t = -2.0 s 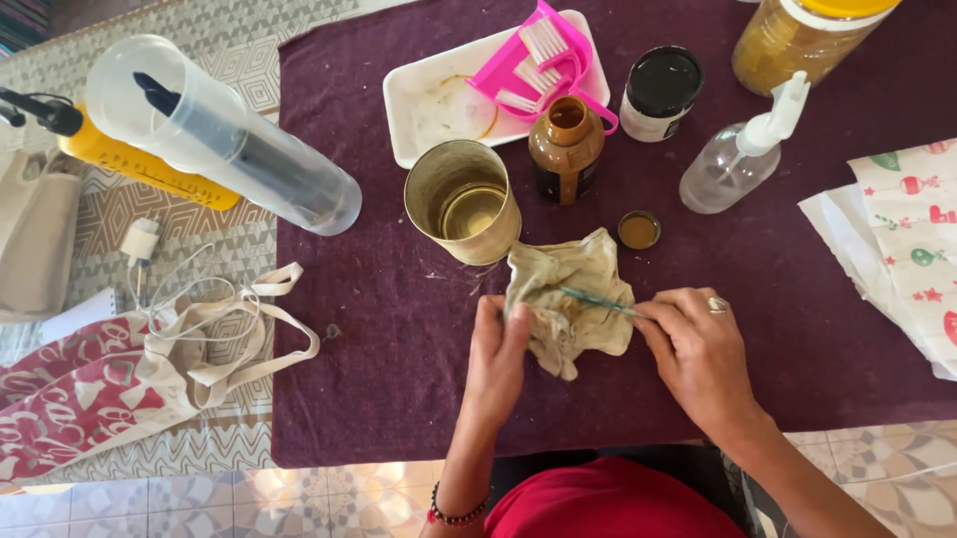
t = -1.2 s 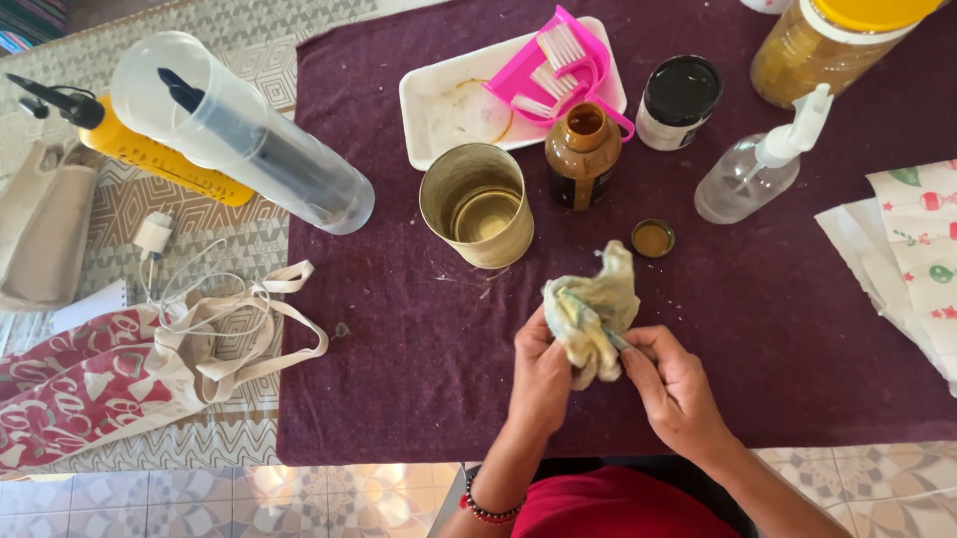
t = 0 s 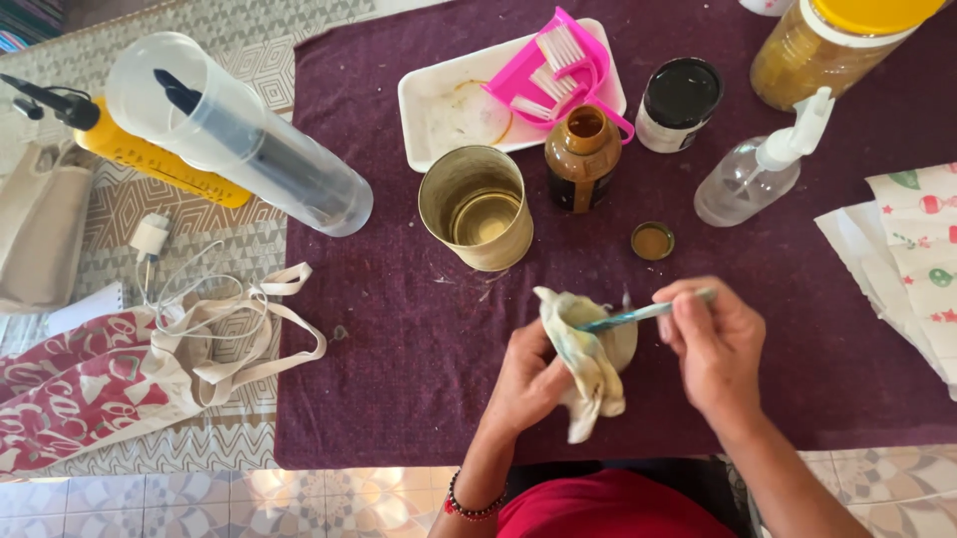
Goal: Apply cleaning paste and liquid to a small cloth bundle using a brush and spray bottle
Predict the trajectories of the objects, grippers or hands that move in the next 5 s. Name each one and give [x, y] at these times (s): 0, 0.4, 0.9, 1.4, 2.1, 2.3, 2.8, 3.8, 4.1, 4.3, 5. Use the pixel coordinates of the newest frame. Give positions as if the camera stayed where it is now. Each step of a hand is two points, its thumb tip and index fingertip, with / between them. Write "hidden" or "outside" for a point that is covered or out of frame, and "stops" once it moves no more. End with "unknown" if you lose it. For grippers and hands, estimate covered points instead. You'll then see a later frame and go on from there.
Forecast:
stained cream cloth: [586, 359] [586, 348] [570, 344] [562, 337] [564, 352] [563, 354] [561, 352] [598, 366] [596, 360] [580, 354] [551, 359]
teal brush: [637, 314] [633, 298] [628, 296] [641, 285] [588, 357] [585, 361] [622, 317] [635, 309] [627, 309] [633, 321] [561, 368]
left hand: [585, 338]/[594, 325] [572, 328]/[581, 341] [556, 330]/[561, 348] [567, 345]/[554, 326] [553, 327]/[553, 323] [550, 333]/[553, 341] [562, 342]/[555, 349] [572, 367]/[574, 386] [572, 365]/[574, 379] [563, 351]/[571, 343] [536, 338]/[541, 351]
right hand: [680, 297]/[658, 298] [667, 274]/[641, 287] [673, 271]/[645, 283] [700, 256]/[674, 265] [604, 403]/[610, 391] [607, 415]/[607, 400] [672, 299]/[647, 314] [657, 281]/[638, 302] [646, 281]/[634, 296] [672, 302]/[656, 316] [575, 429]/[572, 421]

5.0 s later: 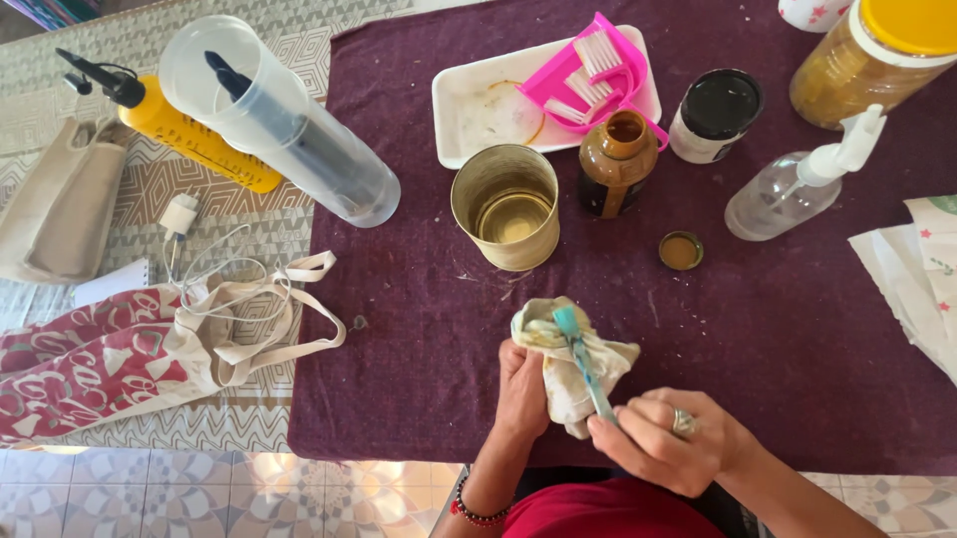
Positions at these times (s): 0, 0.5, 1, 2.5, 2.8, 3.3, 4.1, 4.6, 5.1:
stained cream cloth: [571, 362] [573, 342] [568, 345] [580, 361] [561, 355] [570, 330] [616, 360] [643, 334] [638, 319]
teal brush: [586, 371] [585, 369] [612, 342] [631, 349] [597, 357] [684, 319] [700, 301] [745, 287] [657, 319]
left hand: [556, 340]/[561, 353] [559, 338]/[569, 339] [559, 339]/[561, 348] [570, 347]/[571, 358] [547, 346]/[549, 350] [562, 339]/[566, 352] [603, 344]/[604, 327] [644, 317]/[608, 258] [612, 356]/[622, 320]
right hand: [597, 433]/[595, 424] [596, 413]/[594, 396] [646, 362]/[644, 341] [666, 363]/[663, 344] [624, 388]/[611, 375] [686, 360]/[673, 389] [633, 330]/[682, 356] [751, 326]/[737, 340] [682, 345]/[680, 314]

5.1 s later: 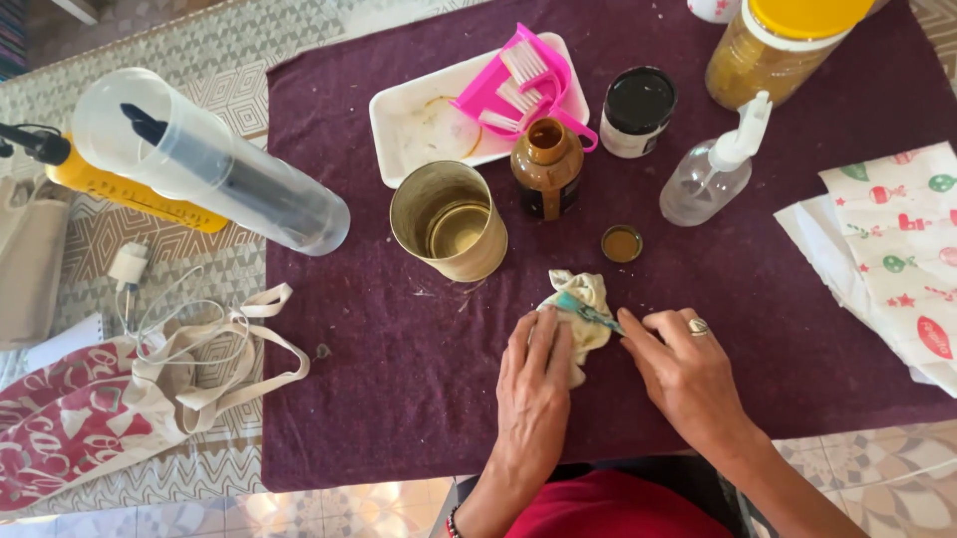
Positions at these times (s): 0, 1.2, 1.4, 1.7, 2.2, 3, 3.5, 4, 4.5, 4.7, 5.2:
stained cream cloth: [580, 318] [506, 327] stops
teal brush: [597, 317] [611, 335] stops
small black bottle cap: [621, 244] [622, 246] [627, 236] [597, 152] [564, 112] [538, 126] [524, 142] hidden hidden hidden [523, 133]
left hand: [562, 357]/[566, 321] [594, 212]/[505, 151] [583, 202]/[490, 145] [572, 213]/[483, 158] [586, 241]/[504, 187] [594, 254]/[512, 197] stops
right hand: [627, 338]/[621, 308] [619, 272]/[646, 186] [615, 257]/[660, 170] [579, 181]/[638, 67] [561, 145]/[552, 28] [570, 135]/[489, 78] [558, 117]/[478, 107] [555, 148]/[476, 137] [596, 136]/[478, 131] [597, 137]/[481, 126] [585, 146]/[489, 110]

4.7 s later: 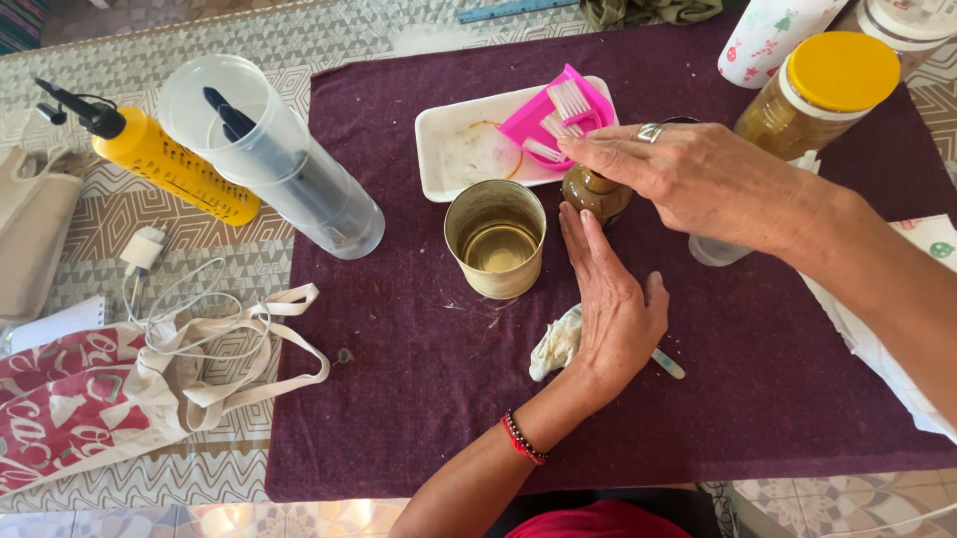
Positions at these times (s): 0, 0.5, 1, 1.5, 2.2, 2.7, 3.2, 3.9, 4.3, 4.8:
right hand: [672, 170]/[568, 147] [662, 176]/[583, 133] [635, 173]/[585, 150] [620, 170]/[587, 142] [610, 170]/[595, 131] [608, 160]/[598, 110] [607, 161]/[599, 105] [598, 173]/[600, 107] [595, 177]/[592, 109] [612, 183]/[588, 133]

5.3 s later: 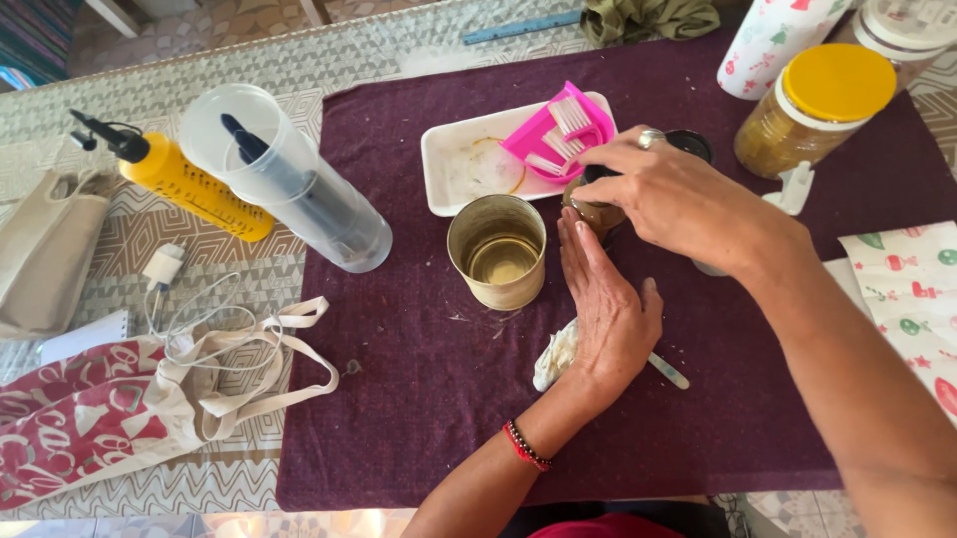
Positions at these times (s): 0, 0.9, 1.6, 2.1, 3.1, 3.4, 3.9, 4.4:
right hand: [618, 197]/[591, 210] [611, 197]/[582, 173] [607, 202]/[599, 181] [598, 200]/[598, 178] [597, 202]/[604, 187] [579, 208]/[628, 177] [593, 205]/[623, 183] [594, 203]/[613, 180]

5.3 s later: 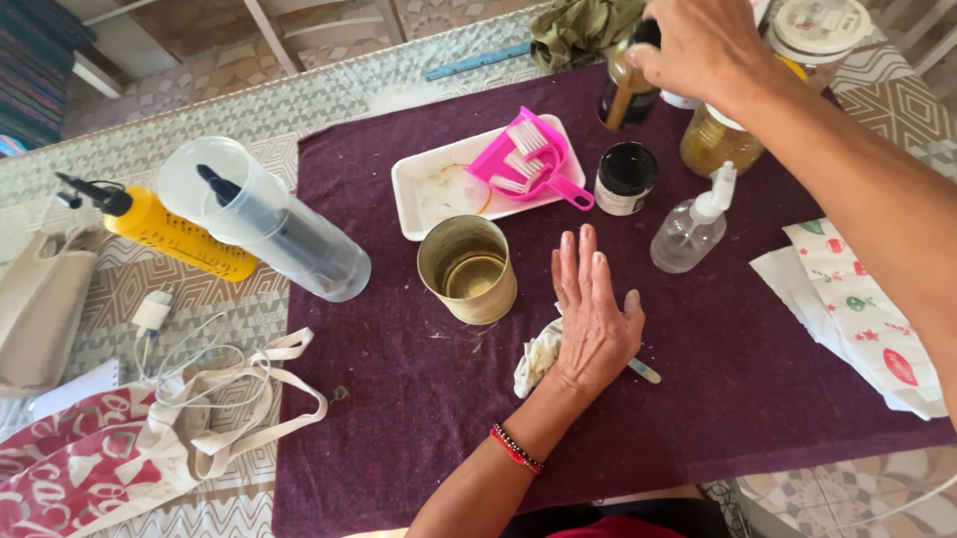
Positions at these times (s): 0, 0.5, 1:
small black bottle cap: [646, 33] [640, 51] [635, 70]
brown bottle with dark label: [630, 84] [626, 112] [624, 108]
left hand: [630, 294]/[604, 255] [631, 296]/[618, 262] [652, 384]/[660, 370]
right hand: [631, 57]/[654, 27] [606, 87]/[649, 63] [574, 211]/[560, 195]

